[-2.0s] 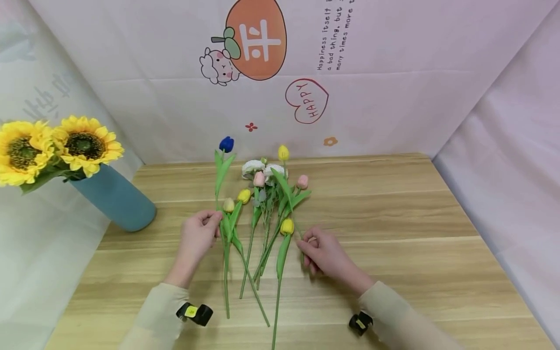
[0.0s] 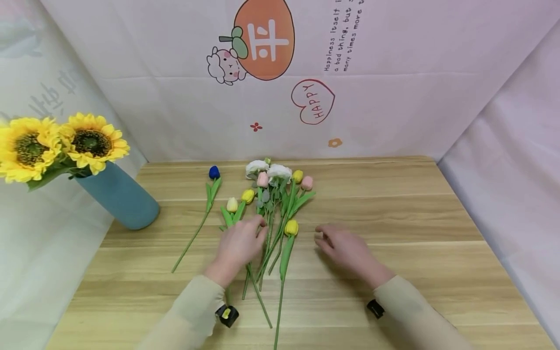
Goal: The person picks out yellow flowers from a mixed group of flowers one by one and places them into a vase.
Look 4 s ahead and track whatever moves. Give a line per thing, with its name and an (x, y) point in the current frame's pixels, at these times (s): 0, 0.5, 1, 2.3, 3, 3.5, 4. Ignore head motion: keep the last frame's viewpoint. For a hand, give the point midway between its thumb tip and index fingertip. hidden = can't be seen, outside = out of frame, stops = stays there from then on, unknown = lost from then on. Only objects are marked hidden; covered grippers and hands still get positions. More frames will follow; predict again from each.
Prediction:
yellow tulip: (290, 206) (290, 206) (289, 207) (260, 186) (185, 158) (162, 157) (124, 146)
left hand: (271, 228) (288, 226) (289, 225) (251, 197) (171, 167) (142, 165) (116, 152)
right hand: (321, 237) (337, 234) stops

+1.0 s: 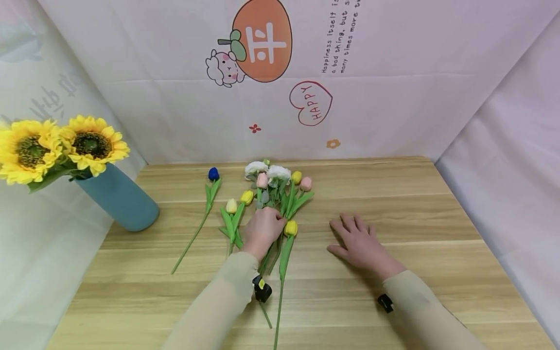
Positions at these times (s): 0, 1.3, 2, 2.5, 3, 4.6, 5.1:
yellow tulip: (288, 207) (259, 186) (185, 159) (162, 158) (124, 147) (85, 162) (44, 164)
left hand: (288, 225) (250, 198) (170, 168) (142, 166) (116, 154) (93, 164) (79, 170)

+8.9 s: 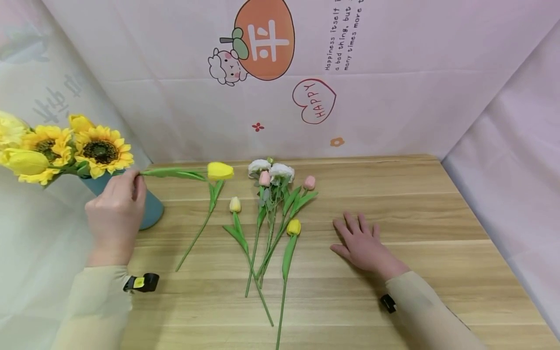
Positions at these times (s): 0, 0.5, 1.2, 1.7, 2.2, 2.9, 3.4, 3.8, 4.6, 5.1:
yellow tulip: (150, 173) (107, 150) (81, 168) (55, 176) stops
pale yellow tulip: (247, 252) (247, 252) (247, 252) (247, 252) (247, 252) (237, 250) (218, 230) (182, 194) (162, 174) (121, 162)
left hand: (141, 171) (109, 159) (94, 175) (131, 194) (231, 245) (240, 259) (221, 236) (180, 199) (157, 173) (123, 160)

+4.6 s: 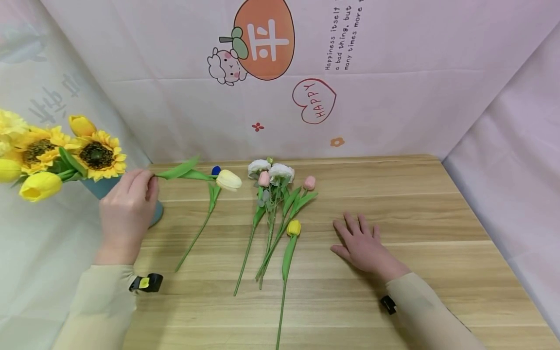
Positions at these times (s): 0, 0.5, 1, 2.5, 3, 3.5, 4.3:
pale yellow tulip: (161, 175) (120, 163) (104, 154) (84, 153) stops
yellow tulip: (285, 274) (285, 274) (285, 274) (285, 274) (285, 274) (280, 273) (227, 236)
left hand: (156, 174) (121, 161) (107, 156) (139, 183) (270, 256) (284, 272) (234, 242)

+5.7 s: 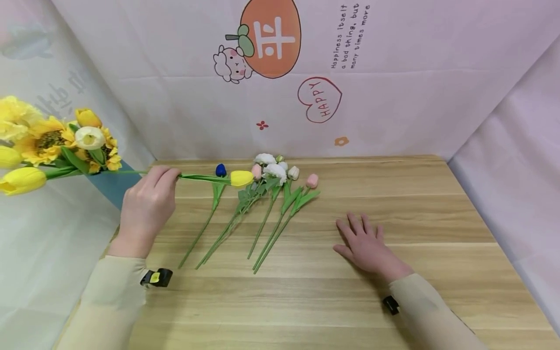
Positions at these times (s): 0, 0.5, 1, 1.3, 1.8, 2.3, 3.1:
yellow tulip: (178, 176) (114, 158) (101, 158) (111, 169) (147, 171) (107, 163) hidden
left hand: (181, 172) (127, 155) (109, 165) (117, 167) (147, 167) (117, 159) unknown

